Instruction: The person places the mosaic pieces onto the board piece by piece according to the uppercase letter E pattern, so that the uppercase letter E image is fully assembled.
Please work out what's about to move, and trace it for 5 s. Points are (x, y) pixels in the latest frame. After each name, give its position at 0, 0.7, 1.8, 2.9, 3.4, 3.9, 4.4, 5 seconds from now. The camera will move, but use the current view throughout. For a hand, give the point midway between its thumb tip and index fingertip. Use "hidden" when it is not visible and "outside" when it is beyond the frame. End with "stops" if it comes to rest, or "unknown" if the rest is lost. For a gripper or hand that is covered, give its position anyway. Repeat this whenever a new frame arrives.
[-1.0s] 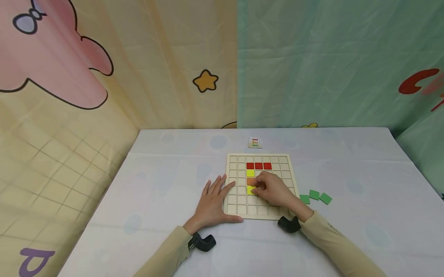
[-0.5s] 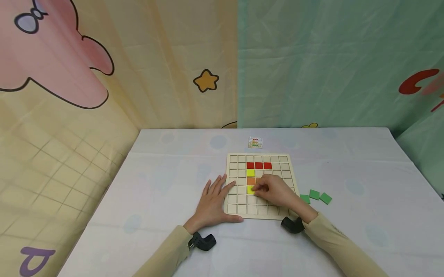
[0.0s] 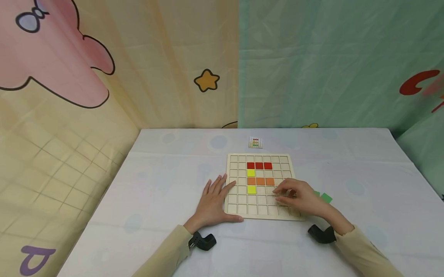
green square mosaic tile: (305, 199) (305, 198) (286, 191) (251, 198) stops
green square mosaic tile: (317, 193) (317, 193) (317, 193) (317, 193) (317, 193) (317, 193) (314, 195) (304, 187)
right hand: (275, 198) (303, 202) (284, 194) (252, 204) (259, 203) (305, 197) (315, 199) (305, 190)

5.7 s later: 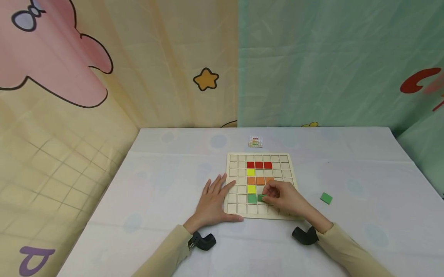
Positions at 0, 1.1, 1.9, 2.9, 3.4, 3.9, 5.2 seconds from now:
green square mosaic tile: (326, 198) (326, 198) (326, 196) (296, 190) (302, 187) (304, 194) (271, 199)
right hand: (263, 199) (277, 198) (323, 199) (294, 193) (302, 188) (305, 196) (273, 203)

